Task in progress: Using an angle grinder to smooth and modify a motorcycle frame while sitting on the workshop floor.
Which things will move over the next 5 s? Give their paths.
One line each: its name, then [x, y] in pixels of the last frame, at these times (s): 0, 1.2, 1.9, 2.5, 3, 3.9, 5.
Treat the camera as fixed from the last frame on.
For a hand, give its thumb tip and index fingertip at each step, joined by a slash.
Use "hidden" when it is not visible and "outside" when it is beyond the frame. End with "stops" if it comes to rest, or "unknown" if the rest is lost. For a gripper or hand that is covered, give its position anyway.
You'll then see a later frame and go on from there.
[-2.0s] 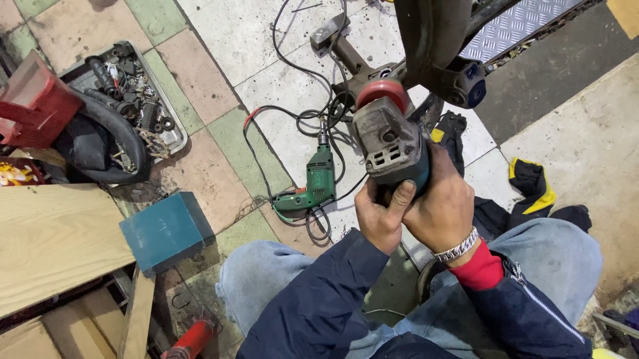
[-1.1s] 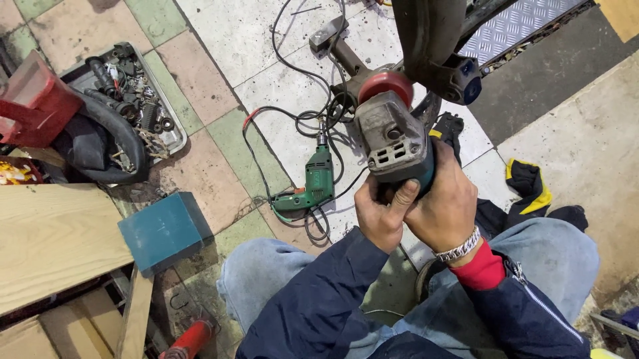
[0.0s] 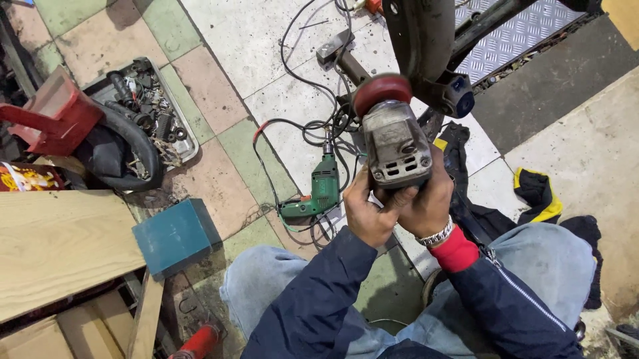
angle grinder with red cup brush: [394, 142] [384, 162] [364, 145] [364, 144] [365, 144] [390, 163] [384, 162]
left hand: [419, 188]/[393, 162] [406, 191]/[394, 181] [385, 178]/[377, 168] [385, 178]/[378, 165] [389, 180]/[381, 167] [410, 188]/[391, 175] [408, 186]/[395, 180]
right hand: [386, 175]/[412, 142] [392, 193]/[408, 156] [377, 177]/[389, 143] [374, 178]/[390, 140] [378, 183]/[393, 143] [386, 200]/[405, 164] [383, 199]/[404, 164]

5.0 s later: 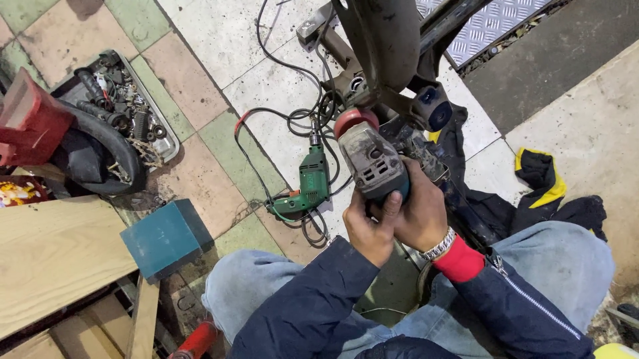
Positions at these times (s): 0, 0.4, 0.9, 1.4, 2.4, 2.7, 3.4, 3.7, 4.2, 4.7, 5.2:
angle grinder with red cup brush: [372, 163] [374, 162] [383, 160] [380, 160] [387, 156] [389, 155] [386, 158] [382, 158] [379, 159] [381, 158] [385, 156]
left hand: [396, 190]/[384, 182] [397, 190]/[384, 178] [404, 191]/[384, 174] [403, 189]/[384, 172] [410, 191]/[381, 164] [411, 191]/[384, 163] [411, 193]/[386, 168] [406, 192]/[381, 168] [403, 191]/[379, 165] [407, 193]/[383, 167] [408, 191]/[385, 166]
right hand: [374, 201]/[395, 163] [371, 200]/[394, 161] [378, 198]/[401, 163] [378, 197]/[400, 161] [385, 192]/[402, 162] [384, 193]/[402, 161] [385, 196]/[401, 164] [381, 197]/[402, 162] [376, 199]/[400, 160] [378, 197]/[400, 160] [383, 194]/[401, 160]

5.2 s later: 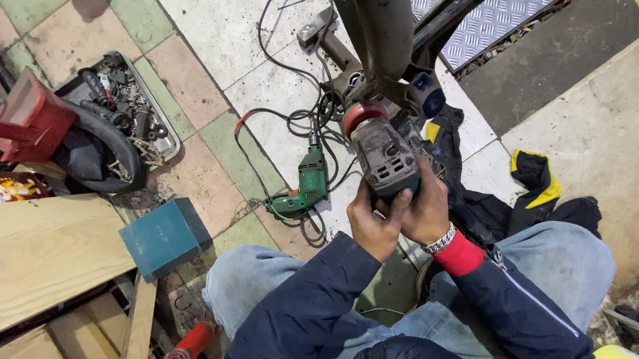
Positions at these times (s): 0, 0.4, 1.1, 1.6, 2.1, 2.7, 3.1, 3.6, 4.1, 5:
angle grinder with red cup brush: [384, 155] [381, 156] [374, 154] [375, 153] [372, 151] [375, 150] [375, 149] [376, 148] [376, 147] [374, 138]
left hand: [408, 189]/[385, 165] [409, 193]/[383, 167] [399, 190]/[379, 167] [400, 192]/[381, 166] [400, 192]/[380, 165] [403, 194]/[376, 162] [403, 195]/[375, 161] [401, 193]/[371, 156] [405, 197]/[375, 158] [402, 193]/[378, 155]
right hand: [383, 192]/[401, 158] [380, 194]/[402, 157] [373, 194]/[397, 152] [377, 192]/[397, 156] [371, 193]/[396, 151] [370, 192]/[400, 152] [366, 192]/[399, 151] [365, 190]/[398, 151] [364, 190]/[401, 148] [356, 184]/[398, 141]

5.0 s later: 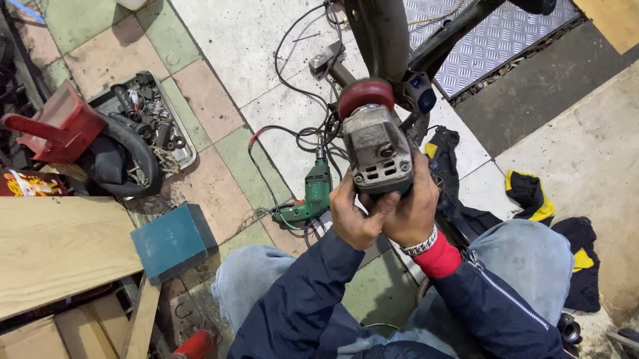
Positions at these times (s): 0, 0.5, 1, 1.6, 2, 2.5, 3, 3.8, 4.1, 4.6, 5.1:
angle grinder with red cup brush: [376, 146] [372, 139] [368, 133] [370, 141] [366, 142] [374, 146] [376, 146] [381, 149] [388, 151] [397, 159] [412, 168]
left hand: [401, 193]/[380, 161] [398, 188]/[377, 157] [395, 181]/[373, 153] [396, 186]/[376, 159] [391, 186]/[373, 163] [402, 188]/[384, 168] [400, 191]/[381, 165] [406, 194]/[388, 167] [412, 199]/[394, 171] [421, 204]/[404, 177] [434, 216]/[419, 185]
right hand: [359, 187]/[398, 149] [360, 181]/[394, 145] [366, 176]/[391, 141] [359, 185]/[390, 146] [356, 185]/[388, 146] [361, 191]/[391, 155] [366, 191]/[397, 153] [375, 193]/[403, 159] [375, 194]/[410, 160] [389, 200]/[421, 166] [401, 204]/[438, 170]

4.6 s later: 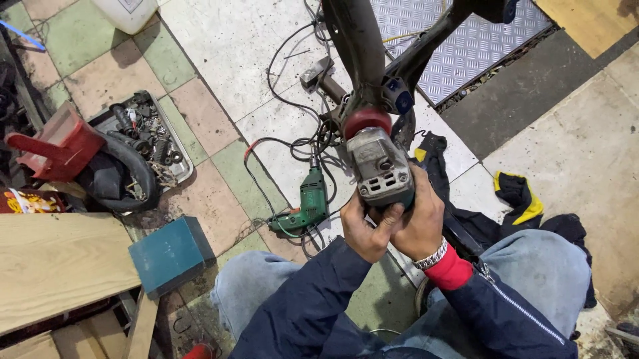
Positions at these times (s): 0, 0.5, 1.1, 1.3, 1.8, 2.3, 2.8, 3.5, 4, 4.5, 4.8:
angle grinder with red cup brush: [378, 164] [393, 172] [400, 176] [408, 174] [443, 172] [457, 175] [450, 167] [465, 158] [461, 154] [406, 180] [376, 165]
left hand: [403, 204]/[386, 180] [416, 216]/[401, 188] [413, 215]/[418, 197] [420, 216]/[421, 197] [472, 220]/[446, 188] [481, 224]/[450, 188] [465, 222]/[435, 181] [485, 215]/[452, 169] [483, 212]/[444, 165] [425, 211]/[400, 201] [400, 199]/[371, 182]
right hand: [374, 204]/[402, 169] [385, 207]/[418, 172] [411, 215]/[435, 174] [422, 216]/[445, 171] [439, 214]/[462, 179] [432, 215]/[467, 190] [436, 218]/[462, 185] [438, 209]/[472, 174] [432, 205]/[469, 173] [396, 211]/[414, 188] [371, 205]/[384, 181]

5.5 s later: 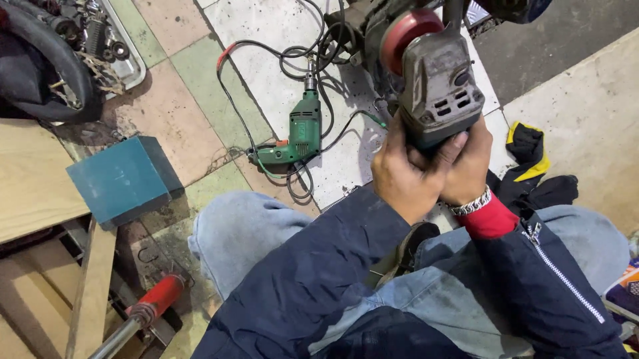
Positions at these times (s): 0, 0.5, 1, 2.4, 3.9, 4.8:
angle grinder with red cup brush: [437, 87] [418, 85] [413, 86] [423, 101] [433, 112] [427, 112]
left hand: [466, 140]/[415, 107] [452, 140]/[409, 108] [442, 148]/[410, 112] [451, 155]/[418, 122] [451, 163]/[403, 125] [451, 157]/[398, 127]
right hand: [462, 132]/[441, 114] [438, 130]/[433, 104] [397, 137]/[441, 92] [402, 149]/[437, 116] [409, 163]/[422, 143] [409, 151]/[417, 141]

